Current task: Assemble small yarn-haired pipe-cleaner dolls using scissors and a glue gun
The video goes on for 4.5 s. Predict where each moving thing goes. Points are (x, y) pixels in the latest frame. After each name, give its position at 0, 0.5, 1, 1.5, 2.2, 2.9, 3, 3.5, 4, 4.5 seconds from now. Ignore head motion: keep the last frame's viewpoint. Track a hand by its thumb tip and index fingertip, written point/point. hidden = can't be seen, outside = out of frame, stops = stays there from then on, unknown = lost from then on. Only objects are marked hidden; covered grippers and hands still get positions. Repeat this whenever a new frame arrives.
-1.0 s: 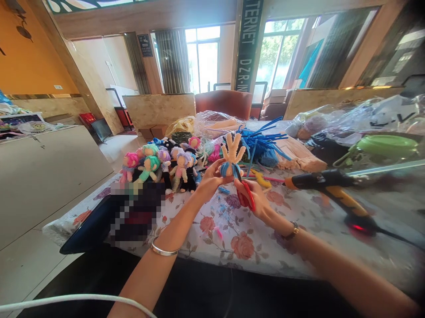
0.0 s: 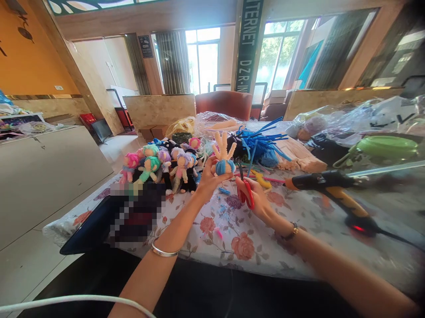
red-handled scissors: (245, 189) (244, 189) (243, 189) (243, 189) (243, 189) (243, 189) (243, 189) (244, 190) (246, 190) (262, 175)
left hand: (235, 175)/(221, 159) (237, 174)/(219, 161) (237, 174)/(219, 160) (239, 174)/(220, 161) (240, 176)/(221, 162) (241, 175)/(221, 162) (241, 175)/(221, 162) (242, 176)/(221, 162) (243, 178)/(222, 163) (234, 171)/(222, 158)
right hand: (235, 177)/(243, 193) (235, 176)/(239, 192) (234, 178)/(238, 192) (236, 178)/(239, 191) (232, 179)/(237, 191) (233, 178)/(239, 190) (233, 178)/(240, 190) (233, 178)/(242, 191) (235, 178)/(244, 191) (249, 165)/(260, 178)

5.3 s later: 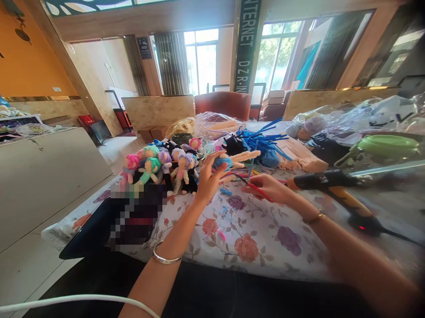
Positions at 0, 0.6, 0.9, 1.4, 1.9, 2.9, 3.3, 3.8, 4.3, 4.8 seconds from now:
red-handled scissors: (252, 187) (244, 196) (245, 197) (246, 192) stops
right hand: (241, 190)/(256, 194) (243, 198)/(243, 194) (244, 196)/(245, 190) (236, 191)/(248, 195) stops

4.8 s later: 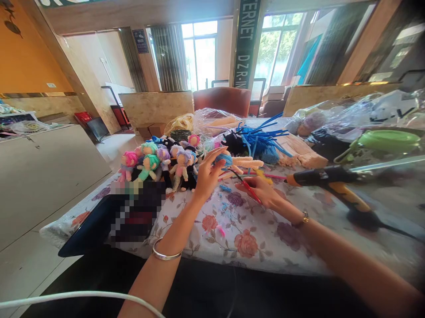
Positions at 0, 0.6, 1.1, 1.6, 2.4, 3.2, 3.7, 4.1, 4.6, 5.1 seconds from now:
blue-haired pipe-cleaner doll: (232, 162) (220, 155) (220, 159) (223, 162) (222, 163) (232, 163) (233, 164) stops
red-handled scissors: (246, 186) (244, 186) (249, 179) (252, 178) (259, 186) (264, 191) (267, 197) stops
left hand: (226, 160)/(229, 148) (216, 154)/(212, 150) (211, 151)/(217, 155) (216, 152)/(224, 157) (227, 161)/(223, 158) (244, 183)/(237, 161) (244, 183)/(237, 162) (246, 186)/(235, 162) (243, 188)/(234, 166) (243, 190)/(234, 164)
right hand: (234, 185)/(249, 192) (239, 187)/(248, 190) (236, 176)/(240, 180) (238, 178)/(244, 182) (245, 188)/(263, 192) (266, 192)/(265, 191) (246, 169)/(245, 171) (241, 179)/(237, 171) (239, 182)/(239, 185) (239, 181)/(245, 186)

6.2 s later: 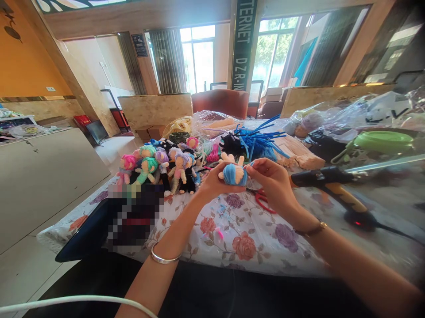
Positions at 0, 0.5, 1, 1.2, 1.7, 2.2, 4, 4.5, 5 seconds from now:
blue-haired pipe-cleaner doll: (234, 171) (235, 170) (243, 163) (241, 164) (238, 161) (240, 163) (227, 162) (228, 165) (230, 169)
black and orange glue gun: (327, 180) (327, 180) (327, 180) (327, 180) (327, 180) (327, 180) (327, 177) (290, 156) (281, 158)
left hand: (245, 192)/(238, 169) (244, 182)/(241, 178) (253, 173)/(250, 171) (250, 174)/(248, 169) (243, 164)/(237, 150) (239, 163)/(242, 156) (212, 151)/(223, 163) (210, 150)/(221, 169) (213, 151)/(224, 171)
right hand: (246, 167)/(252, 169) (250, 167)/(255, 169) (256, 160)/(264, 162) (255, 160)/(262, 158) (252, 161)/(252, 161) (252, 162)/(253, 157) (314, 172)/(315, 171) (275, 161)/(280, 164) (266, 170)/(273, 179)

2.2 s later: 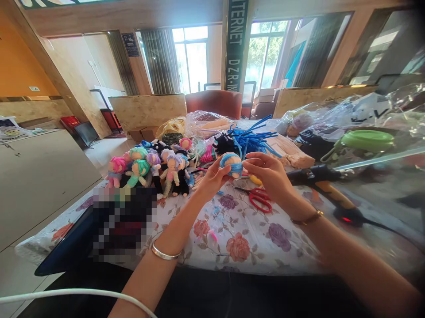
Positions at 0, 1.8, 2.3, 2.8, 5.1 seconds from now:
blue-haired pipe-cleaner doll: (232, 164) (220, 163) (220, 167) (223, 170) (220, 167)
black and orange glue gun: (319, 178) (316, 176) (280, 157) (271, 159) (320, 169)
left hand: (231, 165)/(234, 157) (204, 152)/(216, 164) (202, 152)/(214, 170) (205, 153)/(216, 173) (201, 153)/(215, 169)
right hand: (244, 163)/(245, 158) (305, 171)/(305, 170) (266, 161)/(271, 165) (258, 171)/(265, 180) (302, 177)/(316, 185)

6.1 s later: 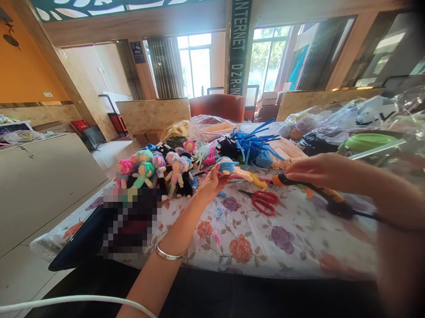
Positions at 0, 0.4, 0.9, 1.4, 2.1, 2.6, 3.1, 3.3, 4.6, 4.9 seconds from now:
blue-haired pipe-cleaner doll: (230, 168) (235, 166) (235, 167) (235, 166) (234, 165) (228, 162) (231, 162) (234, 163) (236, 168) (240, 170)
left hand: (220, 160)/(225, 167) (231, 169)/(232, 153) (239, 178)/(237, 164) (239, 178)/(236, 162) (239, 179)/(235, 161) (234, 172)/(225, 154) (235, 173)/(226, 154) (236, 176)/(227, 154) (239, 175)/(233, 155) (237, 174)/(236, 157)

